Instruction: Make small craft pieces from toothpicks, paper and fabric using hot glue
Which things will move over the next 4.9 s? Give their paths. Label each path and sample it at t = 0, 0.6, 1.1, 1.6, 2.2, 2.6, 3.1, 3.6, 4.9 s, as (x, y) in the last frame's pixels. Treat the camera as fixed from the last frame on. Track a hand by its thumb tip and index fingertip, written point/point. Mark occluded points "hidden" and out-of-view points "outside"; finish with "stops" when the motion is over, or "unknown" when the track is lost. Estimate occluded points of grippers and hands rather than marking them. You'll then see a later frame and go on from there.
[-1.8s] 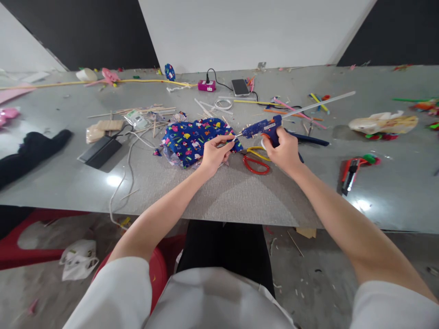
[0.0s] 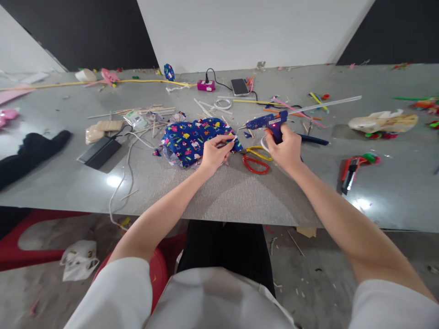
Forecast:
blue hot glue gun: (269, 122) (270, 122) (270, 122) (271, 122) (271, 121) (278, 117) (270, 123) (263, 127) (262, 127)
right hand: (266, 133)/(271, 135) (263, 133)/(272, 136) (263, 134)/(271, 136) (263, 133)/(271, 136) (264, 133)/(271, 134) (269, 131)/(276, 122) (260, 136)/(271, 129) (254, 141)/(271, 138) (254, 140)/(269, 139)

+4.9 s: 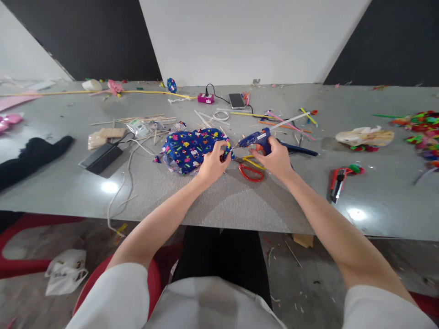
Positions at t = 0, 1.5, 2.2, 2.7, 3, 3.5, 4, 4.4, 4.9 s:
right hand: (249, 150)/(262, 149) (249, 151)/(264, 150) (249, 150)/(262, 150) (255, 145)/(264, 147) (257, 144)/(263, 146) (256, 144)/(262, 146) stops

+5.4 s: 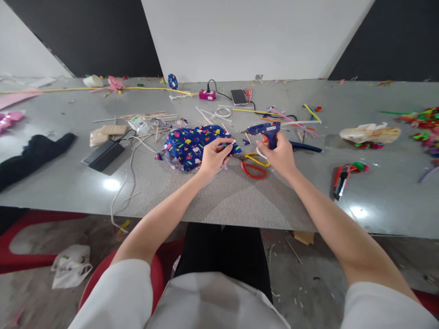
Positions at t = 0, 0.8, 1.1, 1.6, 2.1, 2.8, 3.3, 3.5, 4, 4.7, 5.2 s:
blue hot glue gun: (265, 129) (264, 129) (264, 130) (261, 135) (257, 136) (250, 140) stops
wooden toothpick: (232, 144) (232, 145) (232, 145) (230, 146) (231, 146) (232, 147) (233, 148) (232, 149) (235, 153) stops
left hand: (235, 145)/(234, 143) (235, 146)/(228, 137) (234, 146)/(227, 140) (233, 145)/(224, 140) (234, 146)/(226, 142) (235, 148)/(228, 143) (236, 148)/(233, 147) (232, 151)/(233, 148) (235, 160)/(234, 151) (241, 163)/(236, 152) (242, 163)/(235, 155)
right hand: (257, 142)/(266, 140) (257, 142)/(264, 140) (256, 142)/(264, 139) (256, 144)/(267, 139) (254, 145)/(265, 140) (241, 164)/(237, 154) (242, 161)/(237, 160) (247, 155)/(244, 155) (250, 154)/(249, 154) (246, 156)/(244, 157) (255, 154)/(248, 159)

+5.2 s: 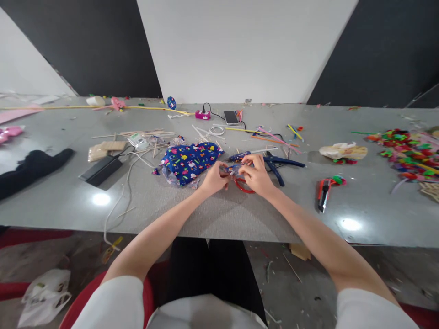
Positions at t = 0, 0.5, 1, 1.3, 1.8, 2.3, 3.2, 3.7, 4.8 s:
right hand: (245, 169)/(239, 174) (235, 177)/(234, 174) (236, 175)/(234, 173) (237, 174)/(234, 174) (236, 174)/(232, 174) (234, 173)/(232, 173) (238, 174)/(233, 171) stops

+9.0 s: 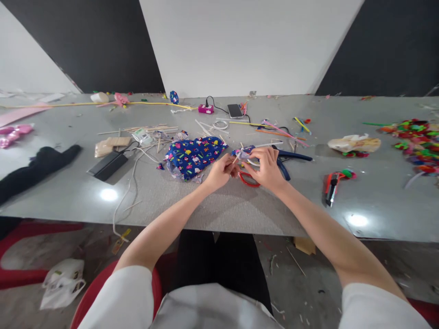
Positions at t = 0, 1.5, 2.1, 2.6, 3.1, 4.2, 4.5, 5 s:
right hand: (245, 164)/(248, 157) (248, 162)/(247, 159) (245, 165)/(243, 162) (245, 167)/(241, 164) (247, 166)/(243, 163) (249, 161)/(248, 158) stops

